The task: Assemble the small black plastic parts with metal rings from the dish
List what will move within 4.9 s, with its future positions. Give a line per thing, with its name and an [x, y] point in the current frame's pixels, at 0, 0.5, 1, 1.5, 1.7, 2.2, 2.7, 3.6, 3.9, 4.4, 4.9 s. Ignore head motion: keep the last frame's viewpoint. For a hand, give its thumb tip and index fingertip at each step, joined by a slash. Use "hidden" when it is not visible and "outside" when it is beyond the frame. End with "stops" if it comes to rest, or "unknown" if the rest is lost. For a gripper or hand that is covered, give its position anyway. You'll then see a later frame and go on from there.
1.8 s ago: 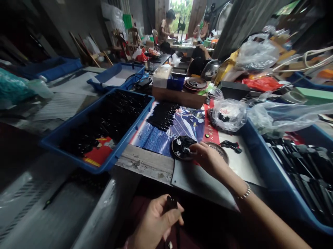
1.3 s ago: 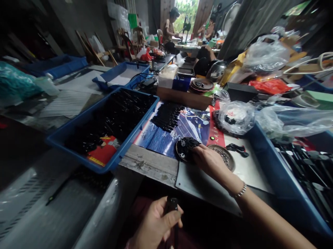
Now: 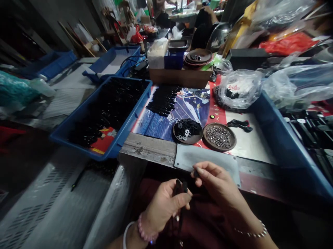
long black plastic part: [180, 190] [179, 192] [177, 191] [176, 193] [174, 189] [177, 194] [178, 193] [181, 196] [182, 196] [191, 194] [199, 196]
small round black cap: [195, 174] [191, 181] [187, 186] [182, 194] [182, 192] [179, 190] [180, 191] [246, 130] [245, 129] [249, 139] [213, 189]
left hand: [191, 193]/[189, 195] [194, 200]/[191, 200] [188, 194]/[190, 202] [187, 199]/[184, 207] [180, 190]/[180, 199] [176, 187]/[176, 192] [183, 193]/[179, 196] [179, 193]/[176, 199] [184, 195]/[179, 201] [191, 193]/[188, 198] [202, 196]/[197, 200]
right hand: [197, 168]/[194, 168] [193, 175]/[193, 177] [190, 178]/[189, 177] [186, 188]/[184, 188] [185, 186]/[186, 187] [183, 185]/[186, 188] [181, 191]/[180, 191] [245, 134]/[244, 132] [245, 132]/[244, 131] [247, 144]/[248, 141] [214, 180]/[210, 181]

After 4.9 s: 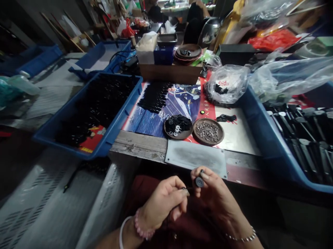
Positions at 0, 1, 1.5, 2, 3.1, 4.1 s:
long black plastic part: [186, 189] [180, 201] [177, 194] [176, 195] [169, 172] [177, 175]
small round black cap: [199, 182] [184, 200] [181, 192] hidden hidden hidden
left hand: [188, 189]/[184, 193] [186, 206]/[182, 205] [184, 206]/[186, 189] [184, 206]/[183, 186] [169, 177]/[168, 170] [178, 177]/[176, 176]
right hand: [200, 173]/[196, 175] [185, 190]/[194, 197] [180, 189]/[190, 198] [180, 187]/[185, 194] [211, 136]/[211, 129] [210, 132]/[210, 131]

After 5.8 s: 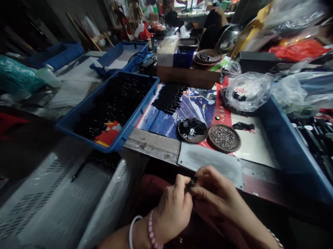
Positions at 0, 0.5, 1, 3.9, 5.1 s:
long black plastic part: [189, 186] [191, 193] [205, 209] [196, 196] [188, 200]
left hand: [186, 192]/[192, 182] [195, 196]/[194, 193] [207, 213]/[206, 215] unknown
right hand: [191, 187]/[196, 182] [197, 187]/[195, 186] [207, 212]/[202, 209] [197, 188]/[195, 192] [189, 189]/[191, 199]

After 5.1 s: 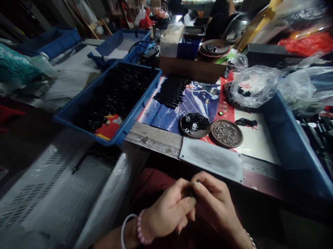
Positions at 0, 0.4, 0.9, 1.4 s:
long black plastic part: [189, 192] [184, 185] [184, 184] [183, 176]
left hand: [194, 194]/[195, 195] [186, 187]/[188, 193] [188, 186]/[189, 183] [186, 178]/[188, 178]
right hand: [192, 182]/[193, 192] [186, 179]/[187, 189] [188, 176]/[187, 185] [187, 170]/[187, 178]

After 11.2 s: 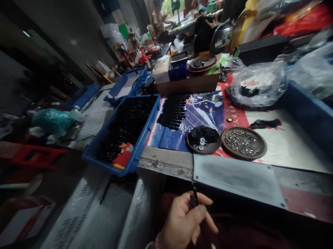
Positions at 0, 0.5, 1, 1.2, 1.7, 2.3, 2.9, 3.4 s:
long black plastic part: [194, 199] [194, 198] [186, 197] [187, 196] [185, 198] [196, 209] [203, 218] [204, 216]
small round black cap: hidden hidden hidden hidden hidden [209, 197] [213, 209] [214, 212]
left hand: [207, 203]/[209, 202] [199, 201]/[212, 205] [191, 195]/[201, 200] [193, 196]/[202, 202] [191, 198]/[197, 196] [207, 211]/[211, 213] [217, 224]/[221, 232] [218, 225]/[216, 235]

